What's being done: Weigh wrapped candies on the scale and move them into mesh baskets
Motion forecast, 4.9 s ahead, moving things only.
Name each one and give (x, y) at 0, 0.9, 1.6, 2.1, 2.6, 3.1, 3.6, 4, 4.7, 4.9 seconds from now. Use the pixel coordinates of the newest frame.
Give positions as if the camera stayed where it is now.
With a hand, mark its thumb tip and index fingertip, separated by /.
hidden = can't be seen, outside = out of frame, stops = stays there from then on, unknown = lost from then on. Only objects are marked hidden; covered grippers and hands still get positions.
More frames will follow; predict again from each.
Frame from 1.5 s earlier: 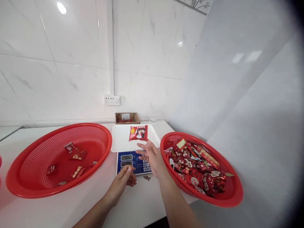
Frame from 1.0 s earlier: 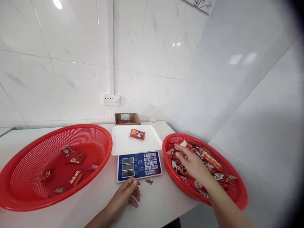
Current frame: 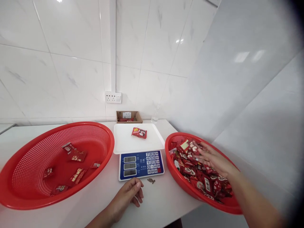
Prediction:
red candy packet with round gold emblem: hidden (184, 149) (189, 147) (144, 169) (136, 182) (134, 177) (134, 178) (134, 180) (135, 187) (136, 190)
left hand: (140, 181)/(142, 188) (142, 182)/(142, 189) (143, 182)/(143, 189) (139, 188)/(141, 172) (138, 183)/(136, 175) (130, 172)/(130, 171) (129, 170)/(129, 173) (128, 170)/(127, 174) (129, 173)/(126, 178) (130, 175)/(128, 179)
right hand: (196, 150)/(197, 143) (187, 152)/(186, 143) (191, 149)/(192, 145) (147, 175)/(149, 165) (145, 177)/(144, 177) (145, 182)/(143, 179) (145, 183)/(143, 182) (145, 184)/(144, 184) (146, 179)/(144, 179) (145, 179)/(148, 180)

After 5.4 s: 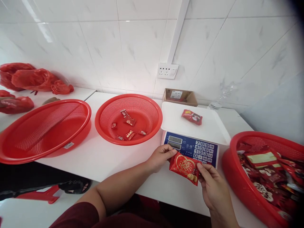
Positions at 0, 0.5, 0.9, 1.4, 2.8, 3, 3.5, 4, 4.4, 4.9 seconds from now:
red candy packet with round gold emblem: (184, 167) (192, 145) (186, 124) (188, 123) stops
red candy packet with bride and groom: hidden hidden hidden hidden (265, 134) (225, 123) (214, 126) stops
left hand: (178, 150)/(172, 154) (174, 143)/(174, 150) (175, 145)/(176, 152) (181, 150)/(181, 156) (183, 154)/(183, 162) (183, 154)/(183, 162) (185, 155)/(184, 162) (188, 157)/(185, 163) stops
right hand: (197, 163)/(199, 166) (206, 140)/(207, 142) (189, 130)/(189, 124) (238, 148)/(233, 135) (273, 134)/(271, 130) (249, 127)/(246, 123) (297, 176)/(285, 167) (290, 217)/(277, 187) outside (296, 195)/outside

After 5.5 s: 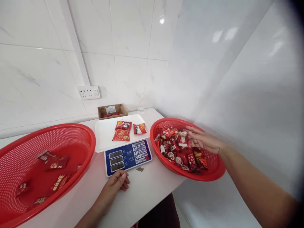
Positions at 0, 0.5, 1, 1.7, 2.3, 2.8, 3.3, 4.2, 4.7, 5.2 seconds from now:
red candy packet with gold character and couple: hidden hidden hidden (174, 136) (183, 144) (181, 146) (128, 179) (184, 153) (185, 148) hidden
left hand: (126, 172)/(128, 177) (128, 173)/(129, 178) (128, 173)/(129, 178) (127, 173)/(129, 178) (128, 173)/(129, 179) (128, 174)/(128, 180) (124, 179)/(127, 174) (131, 181)/(133, 178) stops
right hand: (188, 133)/(185, 128) (183, 147)/(182, 146) (184, 152)/(179, 146) (178, 148)/(177, 142) (195, 150)/(188, 150) (194, 153)/(189, 155) (134, 191)/(129, 193) (191, 147)/(188, 140) (185, 153)/(181, 146) (189, 127)/(188, 123)

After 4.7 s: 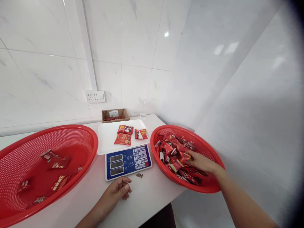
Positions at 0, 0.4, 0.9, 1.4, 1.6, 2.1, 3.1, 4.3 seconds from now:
red candy packet with yellow label and cartoon couple: (125, 130) (125, 130) (125, 130) (125, 130) (125, 130) (125, 130) (115, 133) (115, 139)
red candy packet with round gold emblem: (123, 139) (123, 139) (123, 139) (123, 139) (123, 139) (123, 139) (123, 139) (112, 149)
red snack packet with yellow biscuit picture: hidden (191, 133) (186, 150) hidden hidden hidden hidden hidden
left hand: (130, 183)/(132, 183) (130, 184)/(132, 183) (130, 185)/(132, 184) (131, 185)/(132, 184) (131, 186)/(132, 185) (128, 190)/(131, 187) (127, 198)/(132, 191) (107, 159)/(111, 160)
right hand: (185, 161)/(181, 154) (189, 135)/(189, 131) (180, 154)/(175, 140) (190, 152)/(179, 144) (189, 151)/(181, 143) (134, 137)/(134, 131) (114, 140)/(117, 133) (119, 138)/(120, 135)

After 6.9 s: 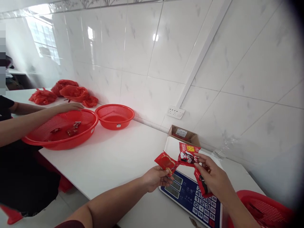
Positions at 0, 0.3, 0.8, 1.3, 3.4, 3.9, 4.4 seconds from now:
red candy packet with yellow label and cartoon couple: (189, 155) (194, 160) (184, 182) (180, 176) (205, 202) (188, 194) (171, 189)
red candy packet with round gold emblem: (167, 163) (172, 167) (175, 166) (177, 162) (206, 184) (189, 177) (171, 171)
red candy packet with bride and groom: (203, 182) (209, 187) (204, 215) (198, 203) (212, 224) (197, 215) (178, 208)
red mesh basket with white sticker: (114, 117) (114, 117) (114, 117) (114, 117) hidden (135, 140) (134, 142)
left hand: (172, 169)/(171, 173) (176, 173)/(174, 179) (187, 196)/(188, 187) (188, 183)/(188, 176) unknown
right hand: (196, 163)/(194, 155) (207, 168)/(205, 159) (197, 185)/(190, 179) (205, 182)/(205, 176) (225, 210)/(219, 201) (204, 196)/(200, 187) (182, 187)/(179, 177)

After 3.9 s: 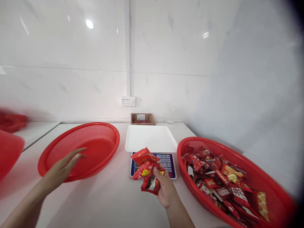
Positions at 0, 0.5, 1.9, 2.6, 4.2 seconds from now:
red candy packet with yellow label and cartoon couple: (144, 172) (131, 176) (127, 171) (123, 175) (74, 166)
red candy packet with round gold emblem: (143, 156) (123, 162) (123, 164) (122, 161) (61, 165)
red candy packet with bride and groom: (152, 184) (139, 189) (139, 180) (141, 176) hidden
red mesh basket with white sticker: (80, 151) (58, 160) stops
left hand: (83, 155)/(89, 148) (122, 158)/(127, 159) (131, 180)/(129, 164) (119, 165)/(128, 157) (125, 181)/(126, 168)
right hand: (153, 166)/(152, 159) (136, 170)/(137, 160) (141, 162)/(139, 158) (144, 163)/(146, 163) unknown

